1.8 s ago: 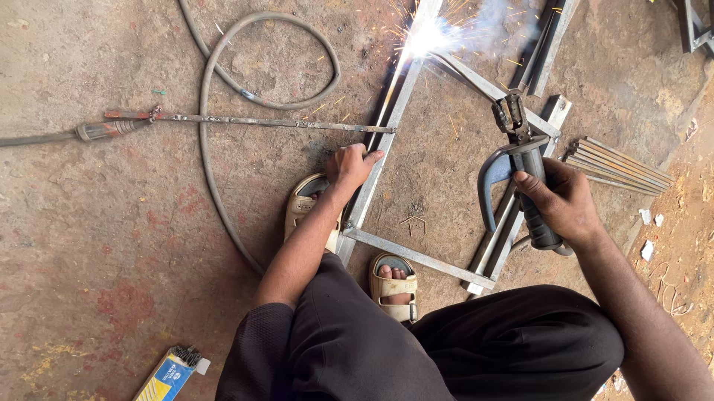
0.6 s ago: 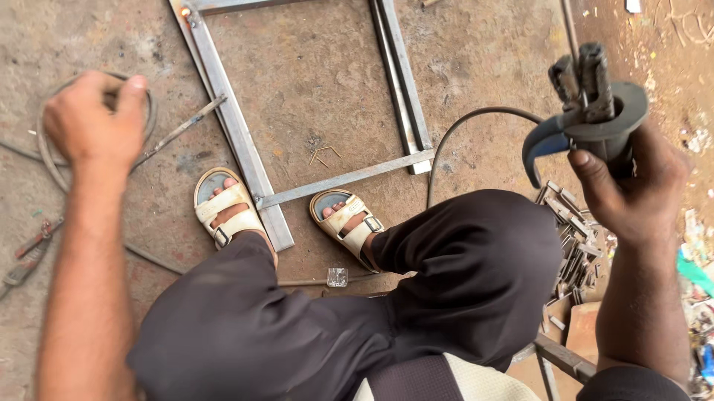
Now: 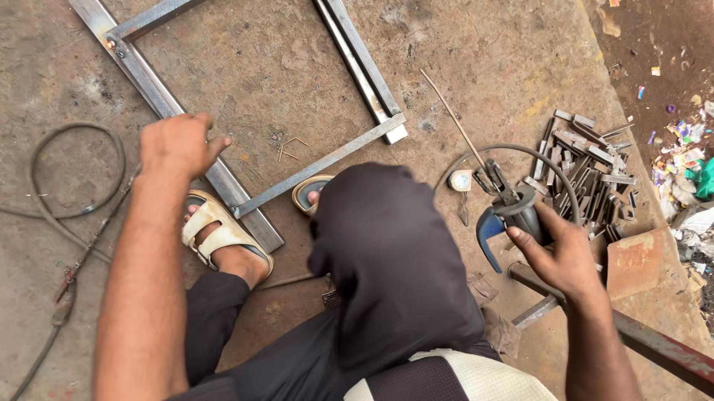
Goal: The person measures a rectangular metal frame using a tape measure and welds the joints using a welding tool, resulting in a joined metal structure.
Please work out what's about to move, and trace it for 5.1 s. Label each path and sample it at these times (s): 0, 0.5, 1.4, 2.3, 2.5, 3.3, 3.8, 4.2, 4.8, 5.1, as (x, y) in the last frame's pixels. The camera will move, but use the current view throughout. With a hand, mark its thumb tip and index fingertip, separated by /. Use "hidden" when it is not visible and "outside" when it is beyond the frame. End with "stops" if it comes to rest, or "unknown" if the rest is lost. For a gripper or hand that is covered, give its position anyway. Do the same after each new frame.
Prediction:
welding electrode holder with blue lever: (515, 214) (557, 245) (510, 224) (502, 225) (500, 224) (497, 223) (536, 172) (540, 126) (534, 150) (534, 150)
blue tape measure: (460, 180) (460, 180) (460, 180) (460, 180) (460, 180) (460, 180) (460, 180) (460, 180) (492, 174) (491, 185)
rectangular welded metal frame: (257, 78) (285, 86) (270, 80) (267, 87) (266, 90) (267, 87) (270, 81) (275, 72) (249, 77) (259, 76)
left hand: (228, 143)/(202, 130) (309, 183)/(291, 161) (317, 179)/(293, 172) (315, 183)/(293, 176) (315, 183)/(293, 176) (315, 182)/(293, 175) (312, 184)/(291, 176) (310, 183)/(284, 176) (296, 178)/(273, 174) (290, 180)/(282, 169)
right hand: (512, 233)/(531, 203) (542, 259)/(562, 231) (503, 248)/(518, 221) (497, 248)/(511, 220) (496, 247)/(510, 219) (492, 246)/(506, 218) (517, 194)/(537, 171) (525, 144)/(540, 130) (458, 191)/(467, 175) (458, 192)/(471, 168)

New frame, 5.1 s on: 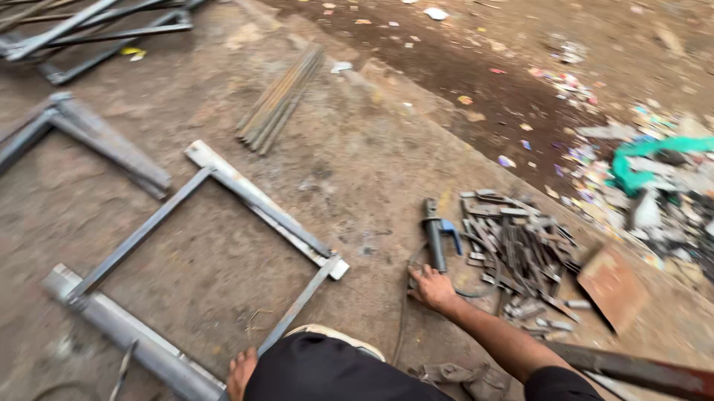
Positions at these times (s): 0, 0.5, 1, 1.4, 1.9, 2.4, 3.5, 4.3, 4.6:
blue tape measure: (414, 283) (417, 301) (351, 296) (295, 292) (409, 270) (280, 276) (311, 262) (317, 236) (320, 234)
rectangular welded metal frame: (206, 284) (234, 273) (225, 279) stops
left hand: (260, 354)/(252, 347) (284, 348)/(261, 343) (290, 297)/(280, 295) (337, 276)/(349, 285) (216, 290)/(211, 293) (285, 274)/(303, 284) (193, 298)/(204, 295) (175, 301)/(183, 300) (169, 305)/(179, 302)
right hand: (411, 293)/(411, 267) (411, 269)/(406, 266) (390, 261)/(384, 260) (330, 301)/(326, 270) (444, 271)/(446, 270) (342, 274)/(349, 275) (397, 255)/(410, 250) (375, 246)/(389, 245) (375, 248)/(388, 247)

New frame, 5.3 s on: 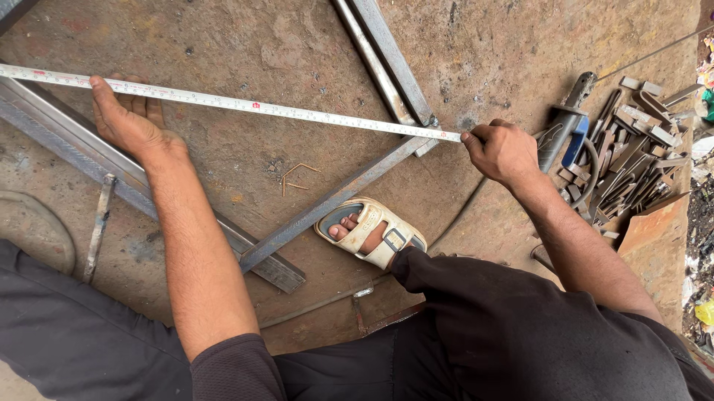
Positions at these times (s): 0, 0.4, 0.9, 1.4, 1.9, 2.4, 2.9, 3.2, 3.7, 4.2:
blue tape measure: (477, 141) (384, 185) (305, 219) (278, 252) (262, 233) (255, 223) (255, 219) (269, 219) (322, 221) (311, 219)
left hand: (91, 84)/(108, 75) (302, 155)/(307, 162) (296, 246)/(253, 214) (267, 271)/(243, 247) (244, 269)/(219, 247) (229, 271)/(200, 249) (231, 267)/(201, 243) (244, 265)/(221, 241) (316, 264)/(308, 228) (318, 255)/(304, 219)
right hand: (465, 139)/(476, 141) (361, 185)/(359, 191) (273, 171)/(275, 176) (274, 6)/(272, 16) outside outside outside outside (390, 201)/(387, 202) (408, 217)/(405, 216)

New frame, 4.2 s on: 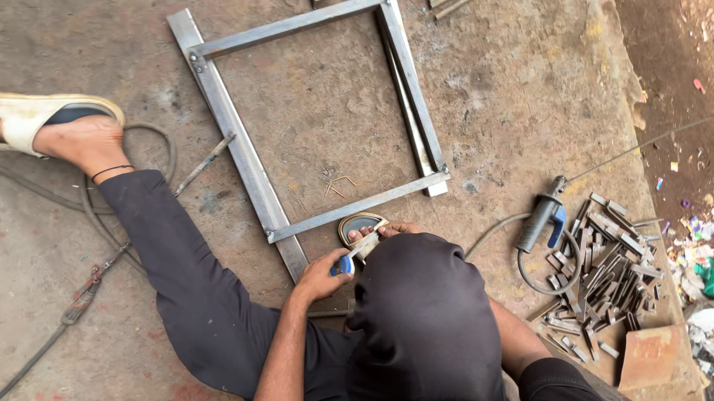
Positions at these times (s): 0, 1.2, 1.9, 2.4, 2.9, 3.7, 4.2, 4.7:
rectangular welded metal frame: (324, 117) (324, 117) (324, 117) (324, 117) (352, 133) (331, 82) (340, 111) (349, 87)
thin metal grounding rod with cable: (182, 187) (182, 187) (182, 187) (166, 185) (155, 170) (96, 249) stops
left hand: (351, 278)/(346, 250) (346, 273)/(331, 245) (228, 181)/(200, 163) (217, 166)/(199, 148) (176, 141)/(171, 139) (223, 120)/(220, 150) (179, 132)/(171, 134) (159, 124)/(160, 110)
right hand: (428, 261)/(425, 262) (386, 225)/(385, 231) (379, 220)/(379, 231) (379, 220)/(383, 225) (422, 91)/(445, 80) (466, 40)/(478, 44) (462, 74)/(478, 63) (497, 51)/(499, 44)

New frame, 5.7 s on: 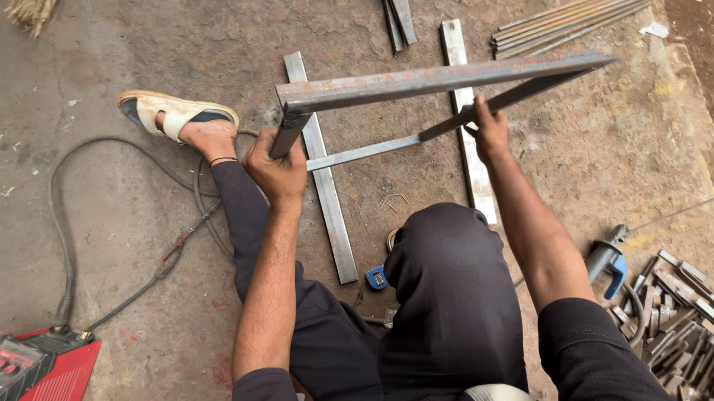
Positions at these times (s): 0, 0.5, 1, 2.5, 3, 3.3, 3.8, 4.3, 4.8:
rectangular welded metal frame: (396, 117) (398, 146) (402, 155) (389, 142) (380, 125) (378, 122) (380, 118) stops
left hand: (290, 129)/(288, 141) (306, 132)/(288, 150) (312, 150)/(310, 164) (371, 212)/(375, 192) (373, 191)/(365, 156) (373, 186)/(361, 152) (375, 184)/(364, 148) stops
right hand: (482, 97)/(477, 99) (490, 122)/(503, 138) (472, 134)/(489, 151) (451, 222)/(444, 194) (442, 199)/(450, 146) (439, 193)/(448, 140) (443, 190)/(449, 138) stops

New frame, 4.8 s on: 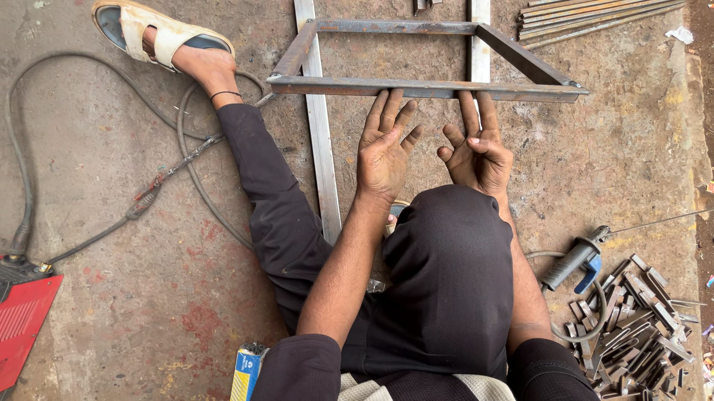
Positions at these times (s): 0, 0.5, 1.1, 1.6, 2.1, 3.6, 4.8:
rectangular welded metal frame: (409, 58) (411, 59) (412, 58) (412, 60) (414, 57) (399, 126) (404, 97)
right hand: (471, 142)/(480, 88) (470, 145)/(479, 89) (470, 145)/(480, 88) (471, 149)/(480, 89) (472, 149)/(482, 84) (464, 221)/(441, 218) (396, 190)/(417, 181)

